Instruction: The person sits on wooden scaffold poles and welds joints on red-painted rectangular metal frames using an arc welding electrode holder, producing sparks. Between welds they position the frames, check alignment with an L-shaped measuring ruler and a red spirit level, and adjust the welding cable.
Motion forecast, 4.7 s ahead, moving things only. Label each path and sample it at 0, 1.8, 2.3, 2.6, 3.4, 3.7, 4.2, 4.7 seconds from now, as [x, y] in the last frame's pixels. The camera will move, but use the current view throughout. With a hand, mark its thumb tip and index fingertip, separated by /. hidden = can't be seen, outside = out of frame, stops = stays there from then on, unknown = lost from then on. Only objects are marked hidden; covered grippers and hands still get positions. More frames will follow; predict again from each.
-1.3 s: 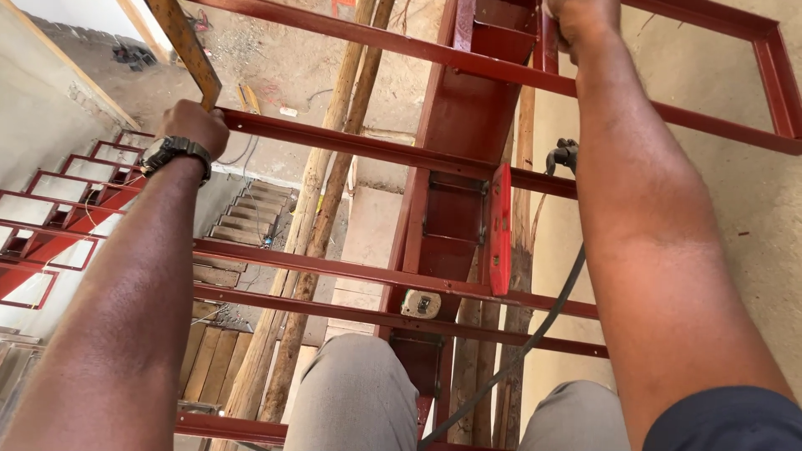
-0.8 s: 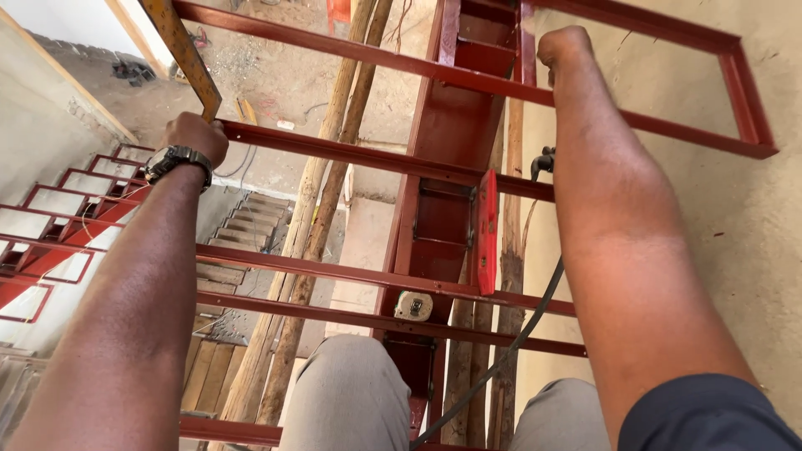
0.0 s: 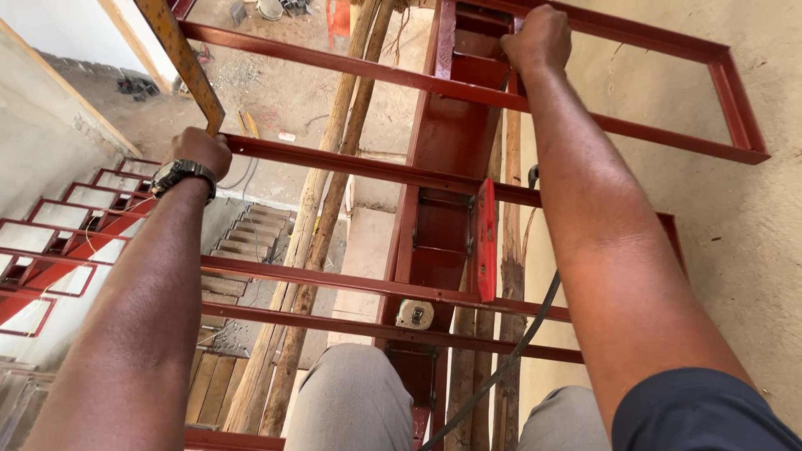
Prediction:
yellow L-shaped ruler: [186, 60] [203, 101] [193, 92] [185, 90] [205, 84] [204, 103] [197, 97] [158, 67]
red spirit level: [486, 241] [486, 241] [486, 241] [486, 241] [486, 241] [486, 241] [486, 241] [472, 209]
red rectangular metal frame: [480, 48] [449, 46] stops
left hand: [222, 139]/[213, 151] [218, 135]/[202, 141] [207, 124]/[194, 130] [211, 131]/[204, 143] [229, 125]/[221, 136] [222, 129]/[216, 139] [209, 118]/[184, 122] [198, 139]/[183, 150]
right hand: [505, 41]/[524, 33] [570, 91]/[576, 84] [544, 283]/[535, 267] [518, 274]/[527, 257] [514, 270]/[520, 259] [520, 273]/[527, 261] [484, 277]/[510, 243] [477, 251]/[481, 235]

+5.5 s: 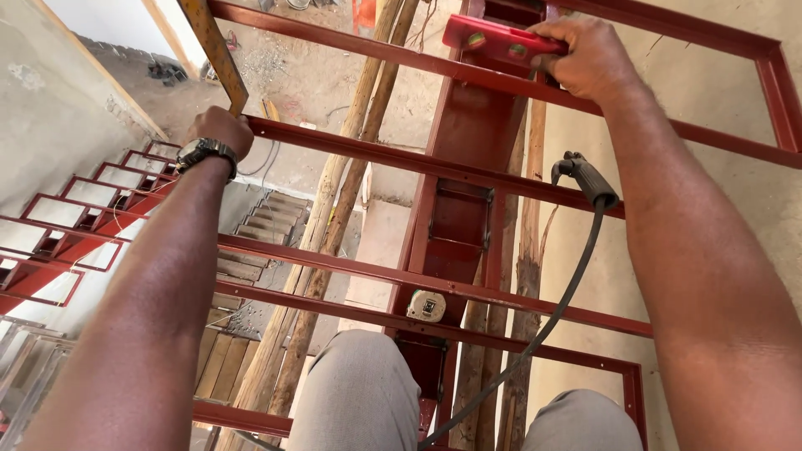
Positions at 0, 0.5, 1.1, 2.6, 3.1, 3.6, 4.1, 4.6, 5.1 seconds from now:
yellow L-shaped ruler: [215, 50] [216, 60] [234, 85] [224, 65] [221, 62] [209, 47] [220, 63] [234, 77] [233, 83]
red spirit level: [505, 43] [530, 18] stops
left hand: [243, 120]/[230, 128] [236, 108]/[219, 113] [241, 110]/[220, 113] [244, 109]/[236, 121] [246, 110]/[235, 125] [239, 112]/[226, 119] [246, 114]/[233, 125] [248, 106]/[236, 117] [242, 101]/[225, 109]
right hand: [531, 66]/[527, 34] [565, 151]/[583, 142] [442, 365]/[434, 353] [466, 353]/[453, 331] [461, 358]/[449, 336] [456, 356]/[445, 339] [462, 344]/[447, 323] [477, 347]/[461, 324] [488, 358]/[466, 338]

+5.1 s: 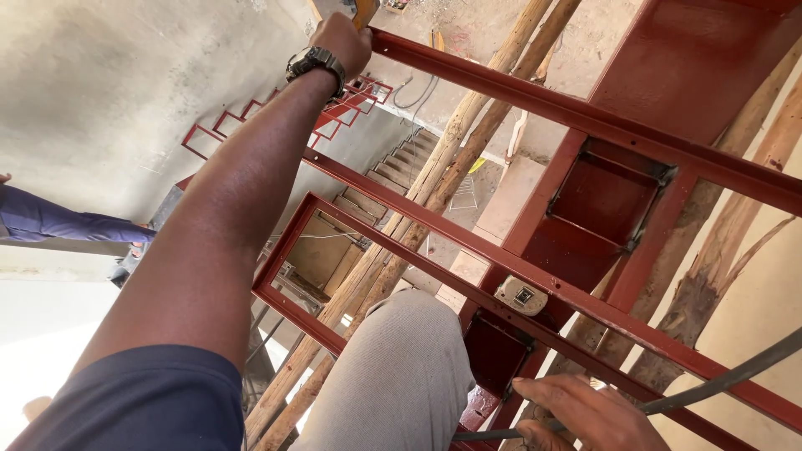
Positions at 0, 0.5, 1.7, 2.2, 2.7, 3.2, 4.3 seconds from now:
yellow L-shaped ruler: [363, 10] [368, 3] outside outside outside hidden outside
left hand: [367, 32]/[350, 39] [371, 31]/[355, 40] [384, 25]/[370, 39] [384, 23]/[370, 36] [391, 25]/[375, 37] [385, 26]/[379, 34] [522, 159]/[497, 126]

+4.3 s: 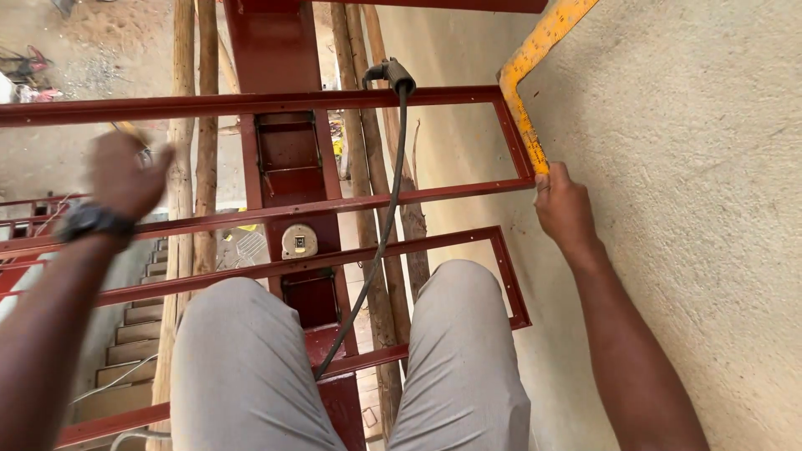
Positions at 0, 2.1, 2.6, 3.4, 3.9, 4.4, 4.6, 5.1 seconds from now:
yellow L-shaped ruler: [539, 44] [535, 61] [556, 51] [561, 24] [540, 45] [511, 51] [511, 52] [516, 45]
left hand: [179, 150]/[145, 142] [134, 192]/[139, 211] [146, 178]/[124, 189] [146, 185]/[126, 200] [136, 181]/[121, 193] [134, 190]/[123, 202] stops
right hand: [538, 176]/[545, 178] [533, 157]/[551, 163] [534, 165]/[552, 168] [534, 156]/[549, 158] [527, 160]/[548, 155] [504, 169]/[522, 167] [503, 170]/[522, 165] [495, 182]/[522, 161]

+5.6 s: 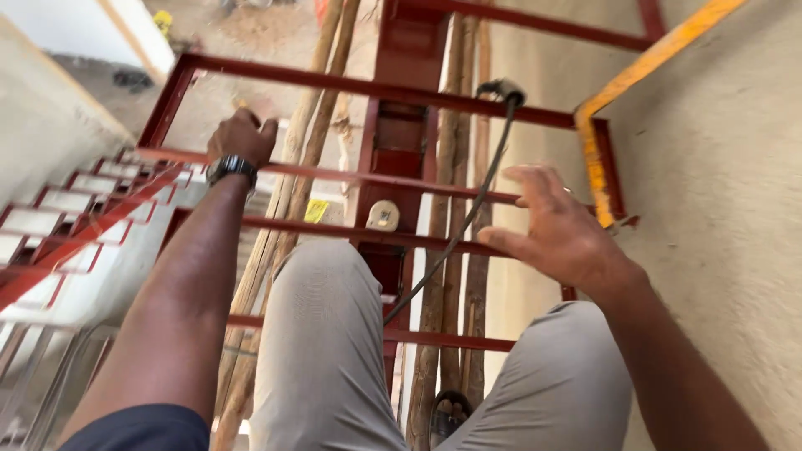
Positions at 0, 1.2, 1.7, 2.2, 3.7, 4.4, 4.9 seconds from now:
left hand: [273, 119]/[255, 124] [271, 158]/[252, 144] [257, 408]/[209, 426] outside outside outside outside
right hand: [483, 237]/[510, 173] [397, 364]/[406, 316] [570, 226]/[526, 191] [801, 427]/[763, 354] [436, 33]/[441, 48] outside outside

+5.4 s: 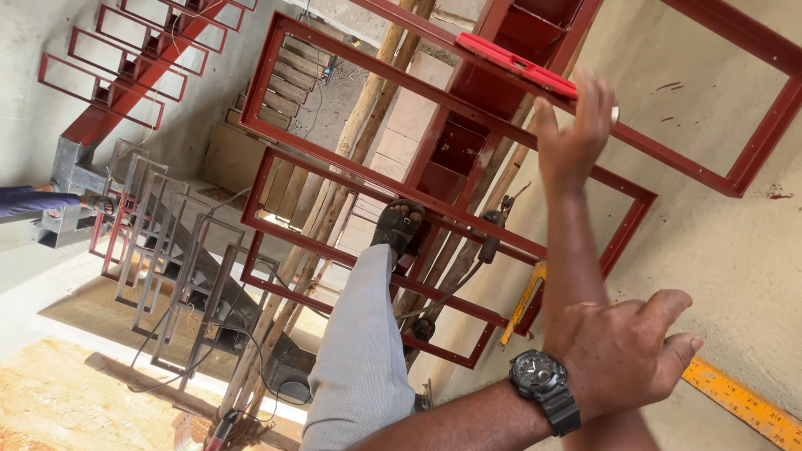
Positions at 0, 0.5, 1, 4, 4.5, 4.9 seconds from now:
left hand: [694, 343]/[682, 304] [671, 394]/[645, 366] [626, 416]/[608, 391] unknown
right hand: [542, 96]/[574, 69] [437, 312]/[432, 307] [437, 326]/[432, 315] outside outside/[478, 445] outside/[473, 436]

